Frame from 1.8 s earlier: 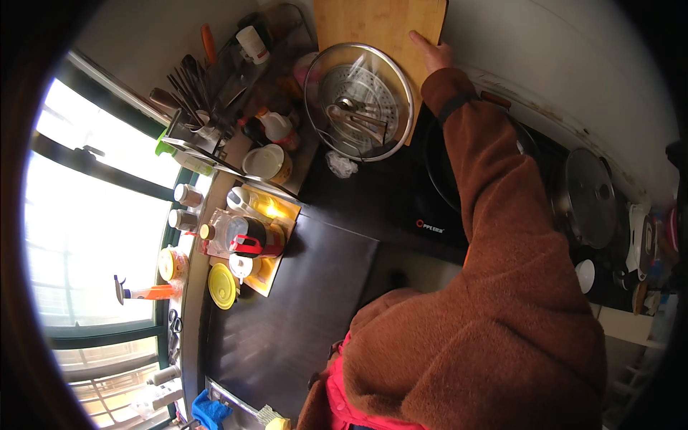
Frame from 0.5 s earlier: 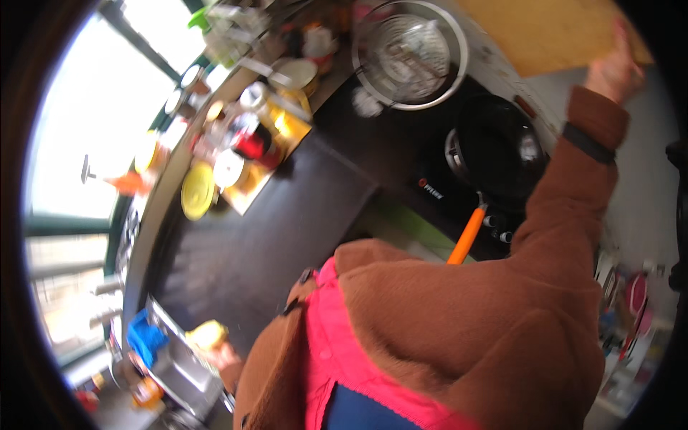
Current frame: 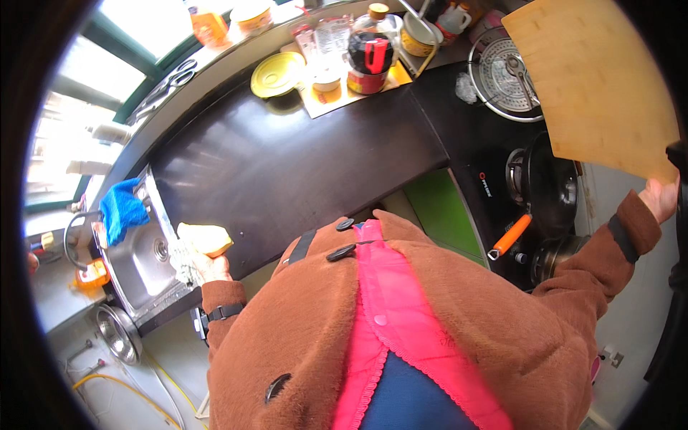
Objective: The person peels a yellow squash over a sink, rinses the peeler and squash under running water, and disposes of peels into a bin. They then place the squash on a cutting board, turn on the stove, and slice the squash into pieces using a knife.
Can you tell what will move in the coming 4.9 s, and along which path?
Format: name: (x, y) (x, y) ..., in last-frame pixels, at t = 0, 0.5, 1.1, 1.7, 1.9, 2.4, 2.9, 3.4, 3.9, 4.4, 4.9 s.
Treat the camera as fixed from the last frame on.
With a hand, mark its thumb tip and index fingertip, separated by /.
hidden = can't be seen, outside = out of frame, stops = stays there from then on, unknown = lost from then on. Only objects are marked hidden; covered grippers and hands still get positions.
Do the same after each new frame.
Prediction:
wooden cutting board: (597, 91) (402, 111) (273, 189) (280, 198) stops
peeled yellow squash: (204, 239) (197, 233) (210, 218) (262, 197) (266, 198) (257, 193) (256, 205) stops
round black stove knob: (522, 257) (522, 257) (522, 257) (522, 257) (522, 257) (522, 257) (522, 257) (510, 248) (513, 250) (521, 254) (523, 257)
left hand: (186, 238)/(195, 229) (182, 231)/(188, 223) (220, 225)/(204, 211) (265, 216)/(250, 187) (266, 217)/(257, 187) (254, 209)/(246, 174) (299, 220)/(294, 202) (306, 227)/(303, 219) (310, 204)/(313, 197) (312, 216)/(312, 207) (318, 230)/(321, 219)

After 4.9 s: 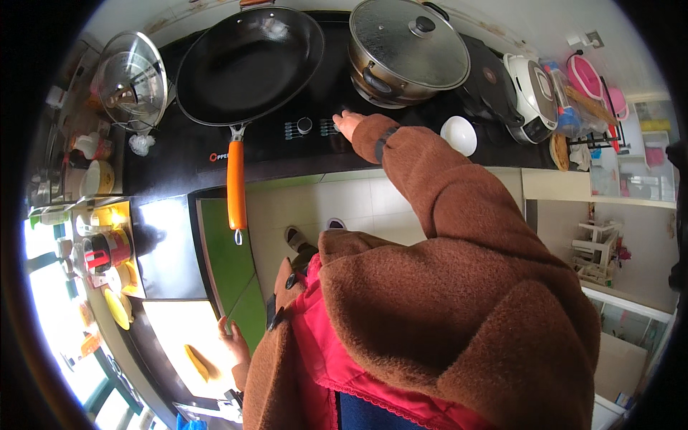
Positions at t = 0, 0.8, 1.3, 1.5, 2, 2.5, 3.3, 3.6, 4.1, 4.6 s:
round black stove knob: (340, 123) (339, 124) (339, 125) (340, 125) (339, 127) (332, 139) (317, 168) (317, 168) hidden hidden
left hand: (231, 324)/(224, 317) (249, 337)/(240, 333) (259, 344)/(249, 341) (260, 345)/(250, 341) (258, 346)/(248, 341) (268, 350)/(258, 346) (257, 367)/(238, 369) (262, 368)/(239, 368) (251, 358)/(238, 359) (255, 371)/(235, 363)
right hand: (343, 127)/(338, 120) (346, 125)/(338, 117) (347, 125)/(338, 117) (347, 124)/(336, 115) (346, 125)/(333, 111) (342, 145)/(336, 121) (256, 274)/(242, 262) (129, 277)/(117, 261) unknown

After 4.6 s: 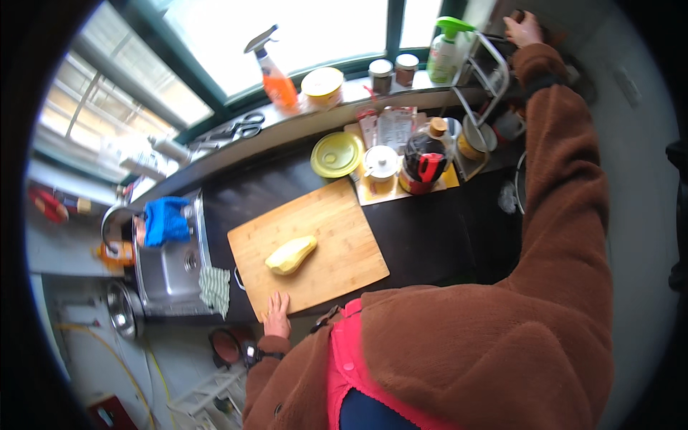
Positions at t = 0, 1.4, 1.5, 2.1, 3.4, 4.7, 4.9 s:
peeled yellow squash: (290, 255) (290, 255) (290, 255) (290, 255) (288, 263) (274, 265) (277, 263)
cleaver with wooden handle: (516, 18) (273, 256) (269, 260) (285, 277) (276, 252) (273, 264) (273, 255)
left hand: (282, 318)/(286, 295) (249, 291)/(235, 268) (245, 283)/(227, 261) (252, 267)/(245, 267) (275, 271)/(265, 258) (270, 280)/(261, 270) (269, 279)/(260, 269)
right hand: (503, 15)/(511, 14) (335, 261)/(338, 249) (325, 270)/(328, 261) (326, 294)/(312, 280) (309, 278)/(313, 273) (297, 278)/(301, 274) (302, 276)/(307, 274)

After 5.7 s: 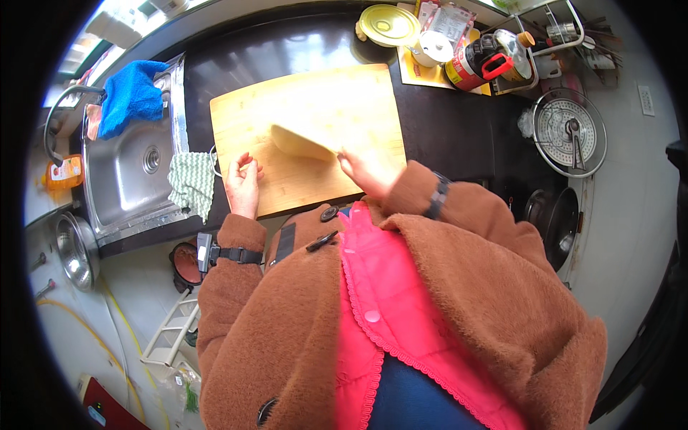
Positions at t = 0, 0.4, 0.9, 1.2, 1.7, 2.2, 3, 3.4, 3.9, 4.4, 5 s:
peeled yellow squash: (303, 140) (289, 103) (300, 123) (315, 160) (330, 187) (310, 169) (304, 156) stops
cleaver with wooden handle: (306, 137) (305, 111) (294, 120) (308, 137) (319, 122) (327, 123) (332, 129) (305, 143) (292, 151) (294, 149) (287, 148)
left hand: (255, 161)/(250, 154) (250, 169)/(245, 159) (263, 172)/(258, 163) (268, 170)/(263, 161) (318, 189)/(305, 170) (291, 166)/(276, 154) (284, 153)/(276, 151) (290, 159)/(273, 157) (292, 157)/(276, 158) (296, 154)/(279, 157) (297, 153)/(282, 156)
right hand: (340, 163)/(342, 156) (351, 146)/(353, 142) (345, 153)/(348, 148) (342, 152)/(348, 149) (351, 150)/(357, 149) (359, 150)/(365, 150) (363, 154)/(366, 152) (357, 161)/(364, 158) (348, 163)/(354, 159) (346, 149)/(350, 152) (330, 155)/(349, 161)

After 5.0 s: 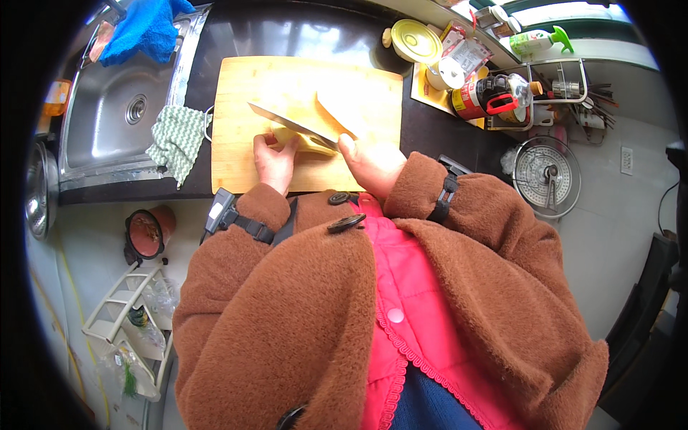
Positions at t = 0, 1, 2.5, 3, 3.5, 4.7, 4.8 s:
peeled yellow squash: (302, 141) (306, 132) (327, 112) (322, 122) (317, 130) (298, 133) (298, 135)
cleaver with wooden handle: (296, 126) (297, 112) (317, 93) (312, 107) (322, 107) (300, 118) (299, 121)
left hand: (296, 136)/(279, 137) (274, 134)/(268, 129) (281, 150)/(277, 137) (305, 137)/(287, 133) (304, 125)/(303, 122) (285, 162)/(291, 144) (282, 163)/(287, 147)
right hand: (340, 144)/(352, 156) (338, 135)/(347, 146) (351, 123)/(351, 124) (349, 126)/(350, 123) (350, 133)/(353, 127) (346, 140)/(345, 148) (343, 138)/(341, 146)

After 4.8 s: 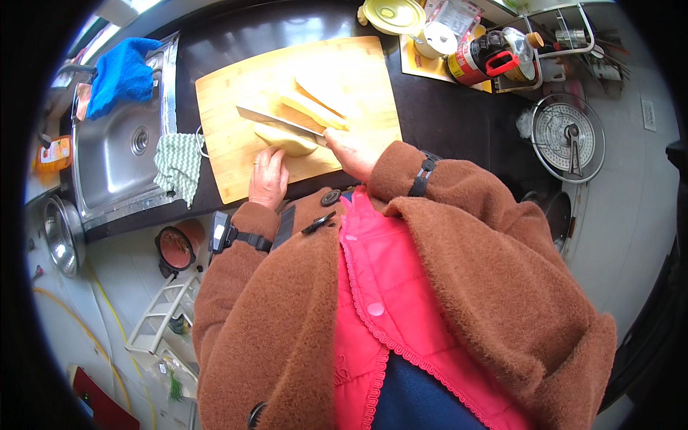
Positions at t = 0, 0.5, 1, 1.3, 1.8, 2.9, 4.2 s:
peeled yellow squash: (286, 138) (286, 139) (299, 134) (279, 139) (275, 144) (273, 148) (282, 123)
cleaver with wooden handle: (283, 125) (275, 130) (304, 91) (300, 111) (270, 127) (255, 140) (293, 86)
left hand: (281, 165)/(282, 150) (289, 164)/(282, 149) (293, 154)/(295, 120) (289, 154)/(266, 130) (267, 170)/(258, 154) (263, 174)/(256, 166) (262, 141)/(257, 134)
right hand: (329, 132)/(332, 139) (310, 145)/(320, 146) (344, 124)/(346, 122) (342, 133)/(345, 134) (307, 140)/(310, 137) (294, 150)/(303, 149) (331, 125)/(339, 124)

